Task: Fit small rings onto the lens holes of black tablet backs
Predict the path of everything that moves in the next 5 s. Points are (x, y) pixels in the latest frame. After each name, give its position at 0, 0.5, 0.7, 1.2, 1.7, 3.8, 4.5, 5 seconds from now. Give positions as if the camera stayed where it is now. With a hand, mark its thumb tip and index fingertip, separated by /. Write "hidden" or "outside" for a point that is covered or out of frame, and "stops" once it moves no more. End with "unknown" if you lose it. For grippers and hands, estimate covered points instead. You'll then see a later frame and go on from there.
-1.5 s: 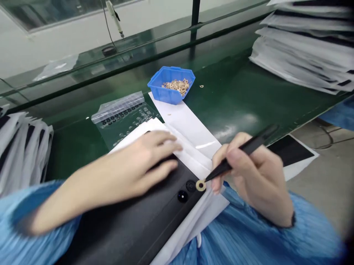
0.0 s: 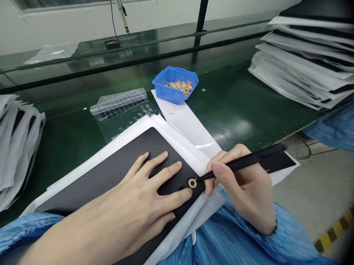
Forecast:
black tweezers: (242, 162) (258, 168) (255, 170) (253, 175) (180, 58) (102, 101) (108, 106) (100, 83)
small tan ring sticker: (192, 183) (192, 182) (193, 181) (202, 207) (143, 124) (143, 124) (143, 124) hidden
clear zip bag of black lens rings: (122, 114) (122, 114) (122, 114) (122, 114) (122, 114) (123, 120) (128, 119) (126, 116)
left hand: (169, 205)/(200, 191) (183, 202)/(194, 183) (183, 202)/(195, 183) (184, 207)/(185, 177) (180, 213)/(189, 176) (101, 119)/(98, 119) (107, 115)/(103, 115) (105, 116)/(101, 116)
right hand: (215, 165)/(219, 172) (221, 170)/(222, 172) (218, 172)/(221, 174) (234, 180)/(233, 179) (176, 58)/(177, 57) (99, 108)/(99, 104) (106, 114)/(109, 114) (106, 100)/(111, 101)

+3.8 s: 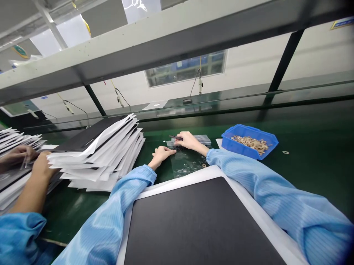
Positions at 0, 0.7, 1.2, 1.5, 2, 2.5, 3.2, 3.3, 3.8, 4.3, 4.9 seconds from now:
black tweezers: (178, 138) (181, 143) (193, 133) (304, 246) (306, 255) outside outside outside outside outside outside
left hand: (173, 150)/(170, 149) (178, 149)/(174, 148) (178, 150)/(175, 149) (195, 154)/(187, 154) outside outside outside outside outside outside outside
right hand: (175, 143)/(175, 139) (179, 149)/(179, 148) (193, 144)/(194, 144) outside outside outside outside outside outside outside outside

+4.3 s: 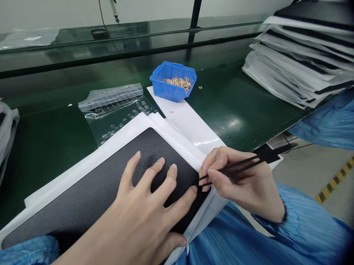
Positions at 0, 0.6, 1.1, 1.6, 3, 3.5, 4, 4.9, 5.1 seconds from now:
black tablet back with white foam sheet: (111, 195) (111, 195) (111, 195) (111, 195) (140, 188) outside hidden hidden hidden
black tweezers: (243, 165) (245, 159) (245, 159) (163, 83) (177, 108) (176, 96) (176, 83) (232, 90) (215, 88)
left hand: (194, 234)/(195, 189) (195, 235)/(195, 188) (194, 229)/(177, 187) (189, 240)/(176, 195) (113, 136)/(120, 136) unknown
right hand: (205, 174)/(215, 179) (205, 175)/(209, 177) (206, 179)/(210, 177) (138, 104)/(152, 105) (158, 123)/(153, 113) unknown

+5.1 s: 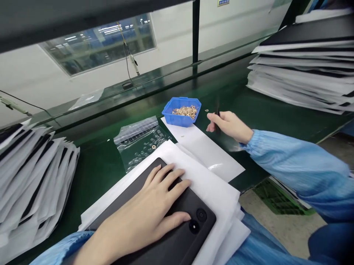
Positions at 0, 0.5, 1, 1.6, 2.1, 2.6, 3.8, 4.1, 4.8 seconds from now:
black tweezers: (217, 114) (219, 134) (194, 99) (196, 98) (197, 101) (198, 104) (176, 108) (206, 90) (231, 81)
blue bin of tan ring scraps: (181, 112) (181, 112) (188, 99) (191, 97) (188, 102) (184, 106) (168, 118) (175, 116) (175, 116)
empty white glossy backing sheet: (206, 149) (218, 148) (230, 145) (198, 118) hidden hidden hidden hidden hidden
left hand: (189, 214)/(193, 183) (184, 197)/(190, 182) (215, 146)/(208, 137) (174, 113)/(164, 111) outside outside unknown
right hand: (204, 116)/(210, 128) (210, 141)/(207, 137) (195, 104)/(191, 100) (195, 98)/(192, 99) unknown

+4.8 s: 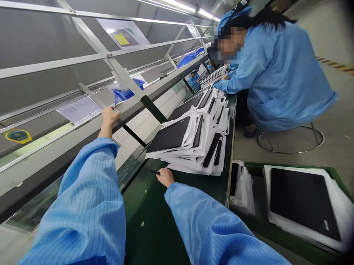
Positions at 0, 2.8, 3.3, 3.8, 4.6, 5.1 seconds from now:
black tweezers: (156, 173) (165, 183) hidden hidden hidden hidden
sheet of tan ring stickers: hidden (118, 103) (120, 105) (86, 84) hidden hidden
left hand: (120, 109)/(116, 108) (98, 91)/(97, 92) (92, 87)/(91, 87) (75, 81)/(73, 78) unknown
right hand: (157, 176)/(158, 172) (163, 182)/(165, 180) (126, 136)/(129, 138) unknown

